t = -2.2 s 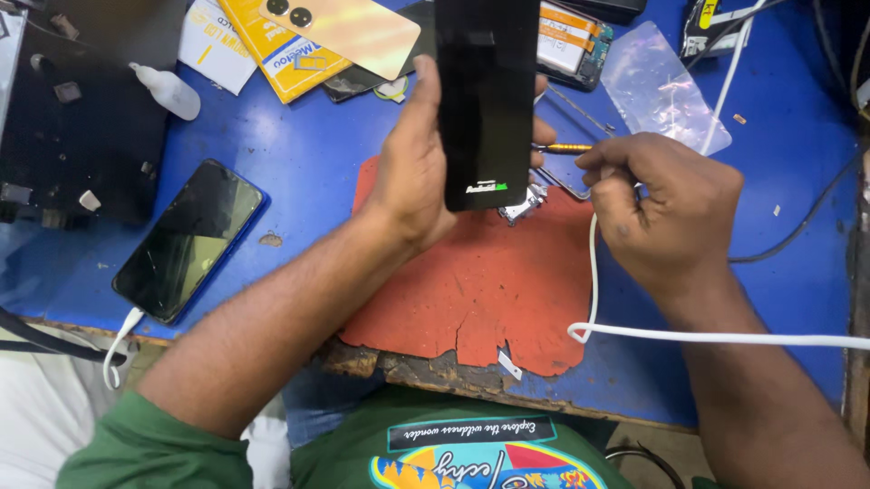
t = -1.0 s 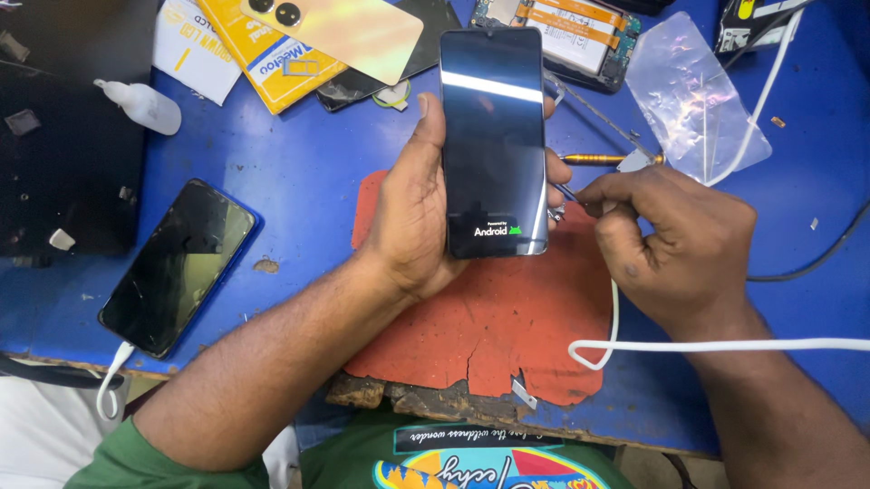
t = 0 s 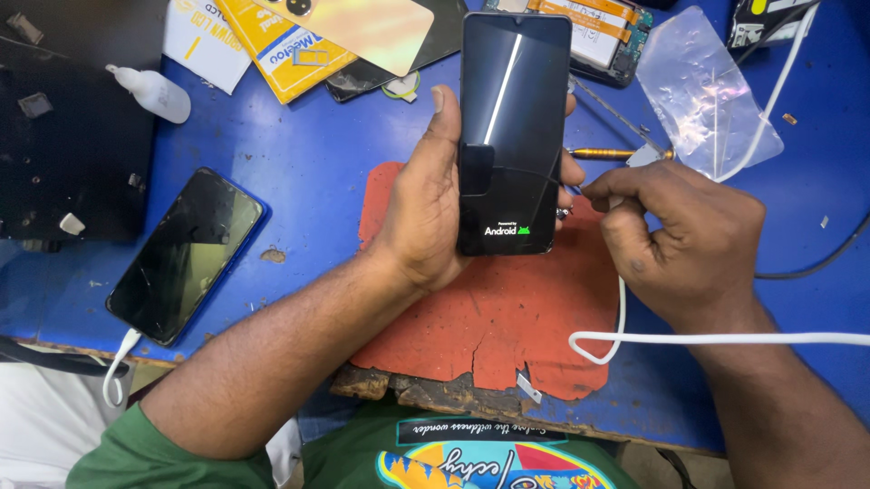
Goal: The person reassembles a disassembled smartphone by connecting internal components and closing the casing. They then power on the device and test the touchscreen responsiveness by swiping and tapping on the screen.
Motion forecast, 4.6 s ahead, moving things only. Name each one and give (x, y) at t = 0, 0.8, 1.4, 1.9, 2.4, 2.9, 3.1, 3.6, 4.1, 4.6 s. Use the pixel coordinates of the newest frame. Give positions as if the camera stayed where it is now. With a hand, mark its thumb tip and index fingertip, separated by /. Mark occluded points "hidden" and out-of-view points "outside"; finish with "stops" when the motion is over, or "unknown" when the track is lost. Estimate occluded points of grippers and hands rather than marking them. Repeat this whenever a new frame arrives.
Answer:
black-screen smartphone without back cover: (513, 133) (515, 133) (514, 131) (507, 131) (498, 131) (498, 129) (504, 127) (529, 154) (545, 167) (554, 172)
left hand: (428, 84)/(558, 99) (436, 87)/(558, 99) (433, 85)/(560, 99) (426, 81)/(553, 103) (420, 84)/(539, 97) (422, 89)/(533, 103) (436, 93)/(540, 133) (503, 124)/(548, 195) (519, 139)/(545, 228) (524, 143)/(548, 238)
right hand: (617, 189)/(604, 197) (615, 190)/(602, 196) (615, 189)/(602, 195) (617, 190)/(600, 190) (615, 187)/(600, 190) (614, 191)/(595, 188) (608, 203)/(586, 194) (540, 309)/(506, 272) (540, 293)/(497, 276) (539, 298)/(498, 278)

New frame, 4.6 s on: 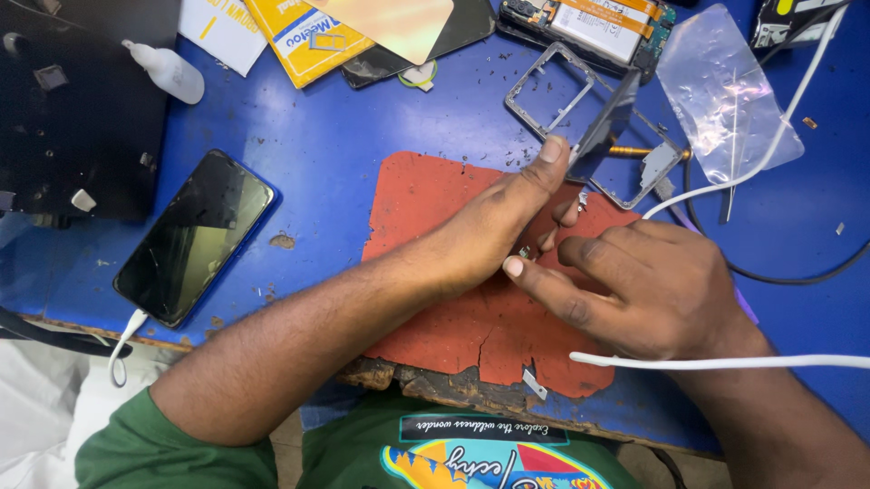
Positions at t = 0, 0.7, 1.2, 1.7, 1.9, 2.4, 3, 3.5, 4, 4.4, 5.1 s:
black-screen smartphone without back cover: (580, 163) (581, 162) (577, 166) (575, 161) (573, 161) (577, 162) (583, 172) (585, 173) (591, 171) (600, 176) (607, 176)
left hand: (553, 131)/(566, 231) (550, 131)/(574, 224) (546, 141)/(573, 220) (541, 135)/(568, 223) (537, 135)/(567, 220) (542, 136)/(565, 221) (546, 144)/(594, 186) (548, 148)/(584, 163) (553, 156)/(599, 198) (563, 164)/(608, 241) (565, 172)/(572, 245)
right hand: (557, 292)/(519, 270) (566, 261)/(519, 243) (562, 250)/(532, 235) (547, 263)/(520, 253) (547, 270)/(514, 258) (539, 271)/(506, 264) (547, 269)/(508, 264) (548, 259)/(513, 260) (550, 260)/(516, 261) (561, 241)/(532, 251) (609, 214)/(582, 217)

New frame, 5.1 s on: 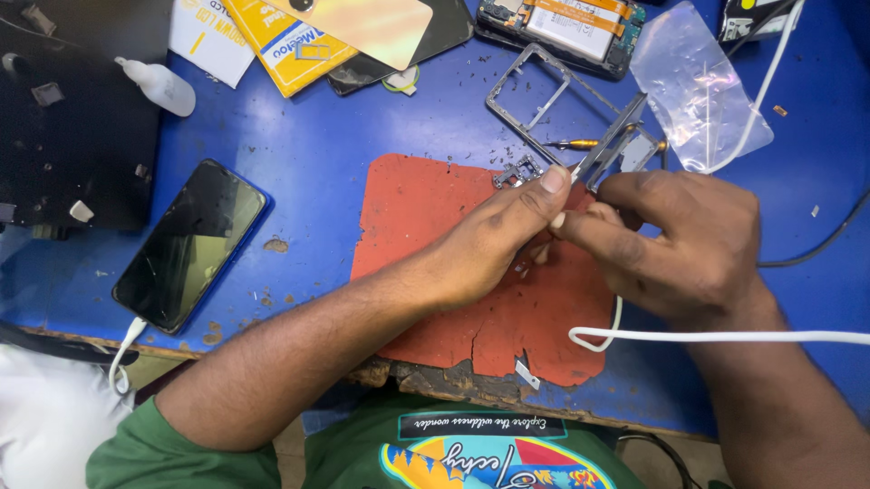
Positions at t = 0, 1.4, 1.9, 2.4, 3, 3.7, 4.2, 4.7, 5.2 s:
black-screen smartphone without back cover: (587, 174) (551, 142) (525, 107) (525, 107) (604, 50) stops
left hand: (545, 171)/(558, 242) (504, 115)/(585, 165) (452, 77)/(565, 99) (437, 82)/(567, 96) (528, 132)/(551, 115) (537, 151)/(550, 126) stops
right hand: (591, 210)/(564, 214) (628, 199)/(615, 199) (620, 178)/(617, 178) (536, 242)/(522, 206) (578, 191)/(575, 146) (590, 179)/(592, 126) (595, 182)/(596, 119) stops

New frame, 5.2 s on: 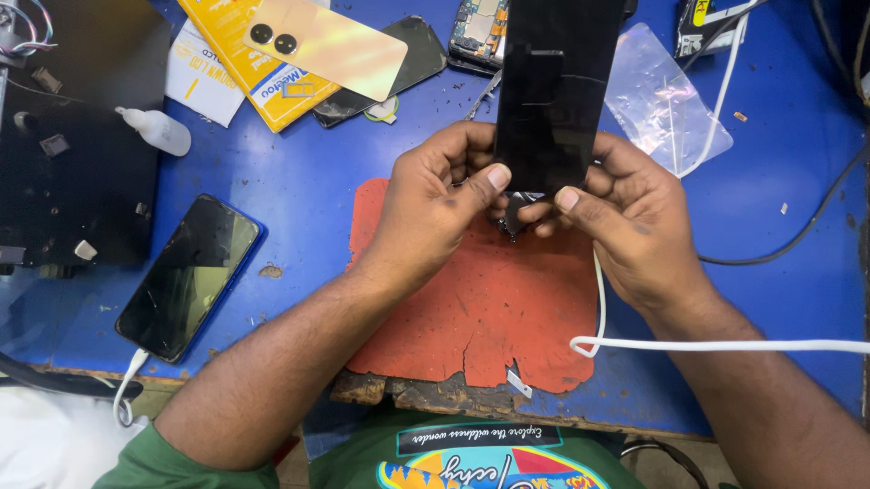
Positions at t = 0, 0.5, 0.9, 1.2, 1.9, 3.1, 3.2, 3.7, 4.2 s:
left hand: (502, 171)/(515, 148) (505, 189)/(516, 148) (505, 190)/(514, 156) (508, 192)/(509, 162) (509, 189)/(512, 161) (509, 180)/(514, 152) (511, 180)/(515, 150) (504, 182)/(520, 139) (503, 194)/(521, 130)
right hand: (562, 192)/(553, 141) (563, 191)/(554, 144) (560, 193)/(553, 149) (560, 195)/(550, 149) (558, 196)/(549, 150) (597, 162)/(550, 139) (594, 162)/(555, 128) stops

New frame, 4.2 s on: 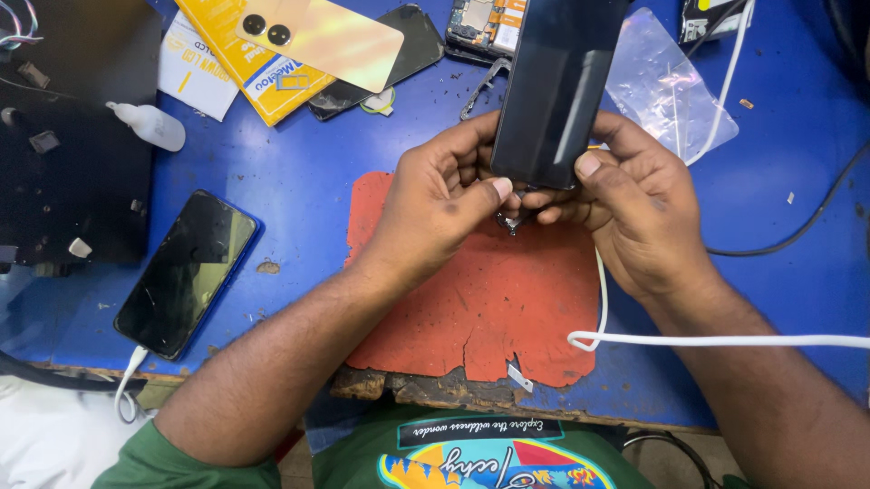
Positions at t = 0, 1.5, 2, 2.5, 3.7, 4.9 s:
left hand: (501, 185)/(520, 117) (493, 179)/(507, 91) (485, 171)/(511, 95) (484, 162)/(513, 98) (479, 153)/(511, 115) (484, 141)/(506, 140)
right hand: (590, 154)/(562, 125) (584, 157)/(570, 114) (587, 157)/(574, 114) (588, 156)/(575, 113) (582, 159)/(571, 114) (580, 172)/(571, 122)

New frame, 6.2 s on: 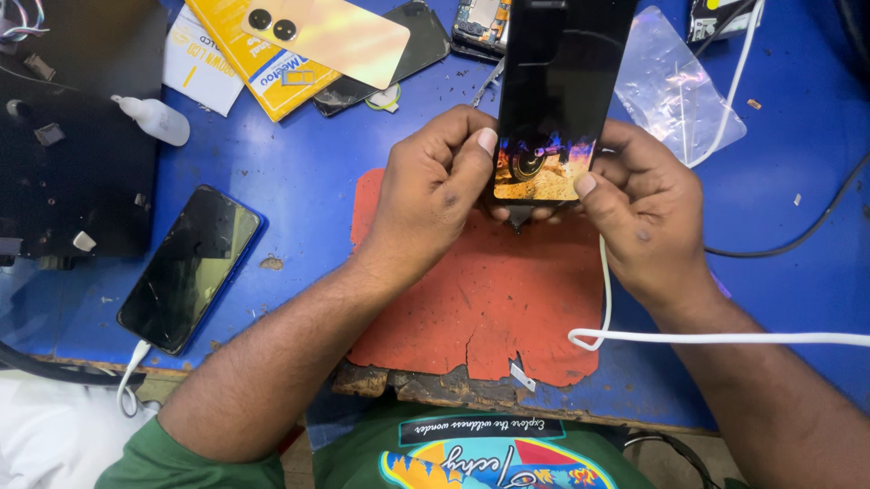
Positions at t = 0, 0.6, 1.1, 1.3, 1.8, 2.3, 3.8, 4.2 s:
left hand: (487, 136)/(502, 153) (491, 140)/(508, 157) (479, 127)/(487, 172) (478, 125)/(485, 175) (477, 127)/(484, 178) (494, 138)/(511, 156) (472, 138)/(495, 138) (490, 137)/(498, 117)
right hand: (583, 174)/(572, 129) (582, 171)/(572, 128) (568, 186)/(561, 127) (568, 186)/(561, 127) (567, 189)/(559, 132) (583, 167)/(572, 127) stops

